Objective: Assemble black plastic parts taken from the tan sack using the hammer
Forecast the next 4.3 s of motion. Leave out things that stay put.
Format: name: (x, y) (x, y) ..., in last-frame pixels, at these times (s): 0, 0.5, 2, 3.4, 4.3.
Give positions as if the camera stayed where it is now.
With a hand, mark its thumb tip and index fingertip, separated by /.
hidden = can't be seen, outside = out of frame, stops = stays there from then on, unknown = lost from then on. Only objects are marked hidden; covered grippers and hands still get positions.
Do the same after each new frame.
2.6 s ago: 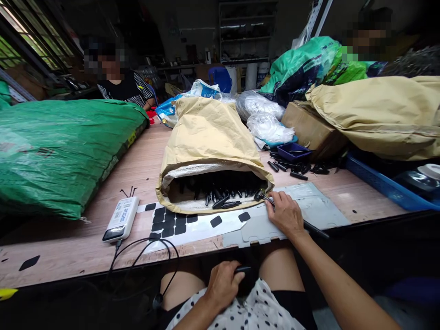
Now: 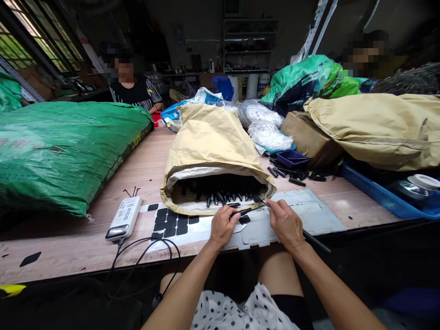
left hand: (239, 215)/(240, 214) (241, 217)/(241, 216) (242, 221)/(244, 215) stops
right hand: (271, 209)/(266, 202) (247, 219)/(245, 210) (245, 219)/(248, 219) (248, 225)/(251, 224) (248, 219)/(248, 220)

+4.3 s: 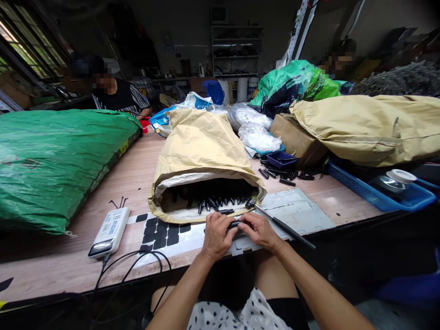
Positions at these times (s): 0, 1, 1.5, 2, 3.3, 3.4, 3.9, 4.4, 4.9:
small hammer with black grip: (280, 223) (280, 223) (280, 223) (282, 224) (259, 233) (264, 231) (277, 227) stops
black plastic part: (234, 224) (238, 249) hidden hidden hidden hidden hidden hidden hidden
black plastic part: (225, 212) (225, 212) (225, 212) (225, 212) (222, 215) (225, 215) (215, 204) (221, 212) (221, 214)
left hand: (237, 228)/(238, 222) (240, 254)/(242, 244) (230, 290)/(228, 272) (221, 216)/(222, 210) (227, 218)/(226, 214) (227, 218)/(226, 214) (217, 209)/(217, 204) (223, 213)/(223, 208) (224, 214)/(223, 213)
right hand: (240, 224)/(240, 225) (247, 225)/(243, 220) (244, 224)/(242, 222) (261, 211)/(261, 209) (243, 223)/(235, 212) (247, 221)/(240, 210) (254, 217)/(249, 209) (228, 221)/(230, 228) (227, 223)/(230, 230)

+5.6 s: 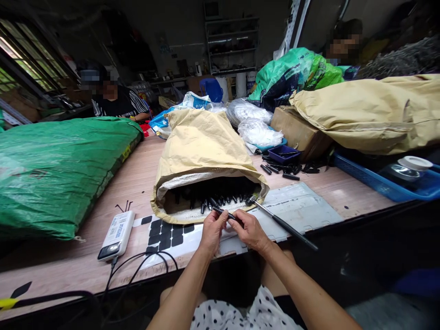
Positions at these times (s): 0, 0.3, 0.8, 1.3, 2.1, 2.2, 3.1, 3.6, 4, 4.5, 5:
black plastic part: (225, 214) (226, 216) (228, 216) (230, 218) (228, 216) (226, 220) (232, 228) (231, 228) (230, 231) (229, 237) (251, 288)
left hand: (228, 211)/(225, 215) (229, 214)/(226, 216) (231, 213)/(228, 220) (233, 214)/(230, 219) (226, 216)/(221, 208) (220, 220)/(218, 207) (224, 230)/(230, 233) (224, 231)/(230, 229) (226, 234)/(229, 230) (225, 243)/(228, 237) (245, 294)/(247, 287)
right hand: (230, 222)/(233, 225) (230, 222)/(232, 227) (230, 224)/(232, 227) (232, 223)/(236, 229) (233, 223)/(234, 225) (231, 225)/(234, 229) (232, 231)/(235, 235) (230, 235)/(233, 232) (231, 237)/(233, 231) (231, 234)/(234, 236) (261, 205)/(259, 205)

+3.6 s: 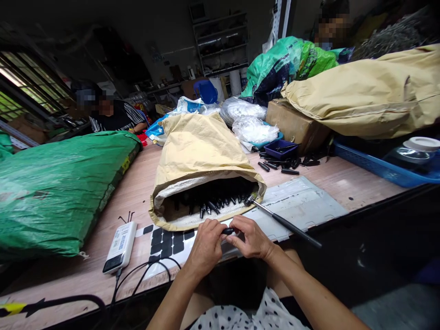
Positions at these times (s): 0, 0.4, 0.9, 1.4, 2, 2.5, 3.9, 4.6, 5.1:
small hammer with black grip: (283, 221) (283, 221) (283, 221) (284, 223) (283, 222) (282, 221) (269, 237) (283, 219) (281, 218)
black plastic part: (230, 231) (228, 234) (227, 241) (255, 291) hidden hidden hidden hidden hidden
black plastic part: (214, 207) (214, 207) (214, 207) (214, 207) (214, 207) (211, 205) (232, 224) stops
left hand: (222, 235)/(229, 232) (224, 238)/(227, 234) (224, 247)/(227, 240) (250, 297)/(252, 289) (238, 247)/(238, 252) (213, 207)/(211, 213) (234, 228)/(232, 224) (230, 228)/(231, 223) (231, 226)/(233, 224)
right hand: (229, 238)/(231, 235) (229, 240)/(231, 234) (229, 238)/(233, 240) (260, 205)/(258, 205) (260, 205)/(258, 205) (260, 205)/(258, 206) (258, 229)/(245, 217) (270, 211)/(260, 202) (239, 229)/(239, 226)

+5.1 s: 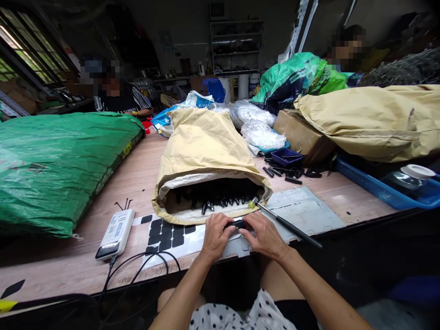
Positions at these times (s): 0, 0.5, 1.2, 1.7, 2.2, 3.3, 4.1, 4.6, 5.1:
black plastic part: hidden hidden hidden hidden hidden hidden hidden (234, 209) (228, 222)
left hand: (234, 226)/(235, 224) (233, 225)/(236, 225) (233, 224)/(234, 232) (233, 223)/(233, 234) (234, 225)/(233, 235) (250, 287)/(251, 281) (213, 206)/(214, 201) (235, 212)/(236, 210) (232, 225)/(234, 219)
right hand: (242, 229)/(243, 227) (239, 224)/(244, 232) (238, 229)/(242, 231) (236, 232)/(242, 232) (237, 232)/(244, 235) (244, 227)/(241, 222) (245, 226)/(242, 222) (246, 225)/(243, 220) (247, 221)/(243, 218)

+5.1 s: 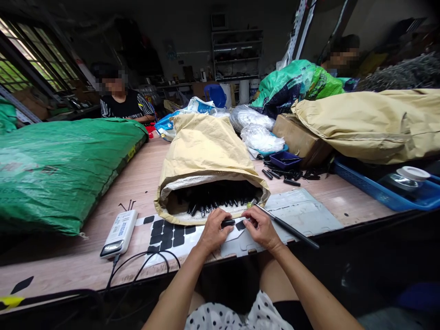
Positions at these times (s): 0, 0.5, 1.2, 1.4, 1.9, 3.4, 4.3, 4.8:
small hammer with black grip: (283, 224) (283, 224) (283, 224) (283, 224) (283, 224) (263, 237) (279, 229) (287, 224)
black plastic part: (228, 223) (235, 222) (235, 223) (235, 223) (237, 223) (231, 223) stops
right hand: (246, 221)/(242, 218) (236, 226)/(236, 223) (238, 224)/(241, 229) (238, 226)/(242, 230) (237, 227)/(240, 227) (255, 231)/(247, 219) (269, 221)/(264, 211) (272, 216)/(269, 210)

